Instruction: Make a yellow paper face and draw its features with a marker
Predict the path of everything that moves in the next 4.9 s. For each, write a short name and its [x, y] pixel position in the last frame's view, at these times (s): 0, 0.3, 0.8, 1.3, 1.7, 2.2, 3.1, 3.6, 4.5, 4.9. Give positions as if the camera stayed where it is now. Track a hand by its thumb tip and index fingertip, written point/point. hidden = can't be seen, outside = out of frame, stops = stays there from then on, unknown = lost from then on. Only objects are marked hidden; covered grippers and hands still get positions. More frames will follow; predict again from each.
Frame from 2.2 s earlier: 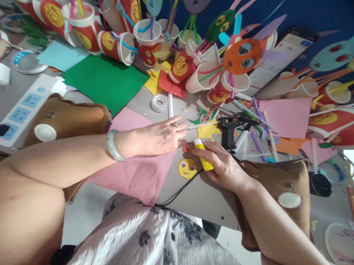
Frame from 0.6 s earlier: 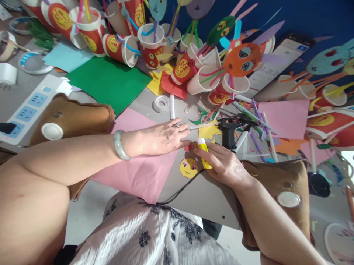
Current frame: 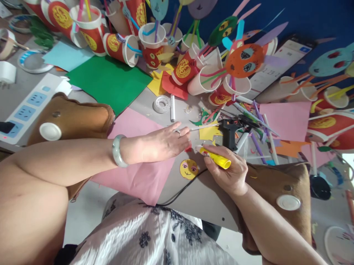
yellow glue stick: [216, 158] [213, 156] [202, 154] [204, 154] [205, 153] [211, 156] [205, 156] stops
left hand: [179, 145]/[185, 143] [177, 145]/[188, 143] [179, 146]/[186, 143] [178, 146]/[190, 142] [177, 145]/[190, 142] [176, 146]/[192, 142] [173, 147]/[191, 141] stops
right hand: [204, 154]/[203, 146] [204, 154]/[205, 147] [196, 158]/[188, 150] [199, 157]/[190, 150] [201, 157]/[192, 149] [204, 154]/[202, 148] [198, 155]/[198, 152] stops

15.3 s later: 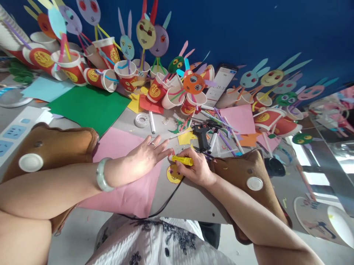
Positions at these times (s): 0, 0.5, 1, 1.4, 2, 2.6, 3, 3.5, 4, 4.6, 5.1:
yellow glue stick: [181, 160] [181, 160] [182, 160] [182, 159] [183, 159] [186, 157] [182, 159] [182, 159] [187, 154] [182, 160] [181, 160]
right hand: [177, 161]/[180, 158] [177, 161]/[180, 158] [178, 161]/[180, 158] [178, 160]/[180, 158] [178, 159]/[180, 158] [181, 157]/[184, 156] [178, 159]/[181, 157] [177, 159]/[179, 157] [183, 154]/[185, 151] [175, 161]/[175, 157] [175, 161]/[176, 156]

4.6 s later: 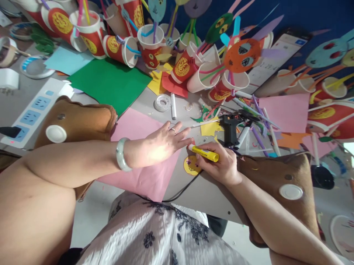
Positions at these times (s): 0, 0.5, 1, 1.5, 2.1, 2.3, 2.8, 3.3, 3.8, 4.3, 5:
yellow glue stick: [205, 153] [203, 152] [205, 152] [206, 152] [217, 147] [212, 149] [211, 147] [214, 149] [218, 150] [214, 151] [213, 151]
right hand: [196, 152]/[197, 148] [196, 153]/[198, 148] [197, 152]/[199, 148] [199, 151]/[202, 148] [207, 146]/[211, 145] [205, 147]/[208, 146] [204, 146]/[208, 144] [207, 148]/[209, 147] [209, 149]/[212, 149] [206, 149]/[208, 149] [205, 148]/[209, 148]

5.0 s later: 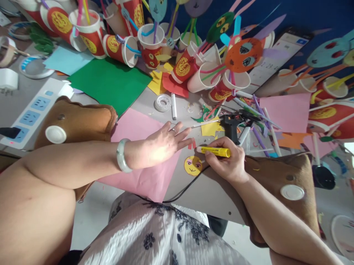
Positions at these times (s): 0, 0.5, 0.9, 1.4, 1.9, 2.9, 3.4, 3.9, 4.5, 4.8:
yellow glue stick: [214, 151] [208, 152] [205, 153] [218, 147] [213, 143] [219, 146] [216, 145] [216, 148] stops
right hand: [206, 148]/[210, 148] [199, 153]/[199, 149] [198, 153]/[199, 148] [207, 145]/[211, 146] [203, 144]/[208, 140] [216, 141]/[212, 138] [214, 141]/[212, 135] [215, 143]/[210, 136] [215, 143]/[213, 131] [214, 143]/[210, 137]

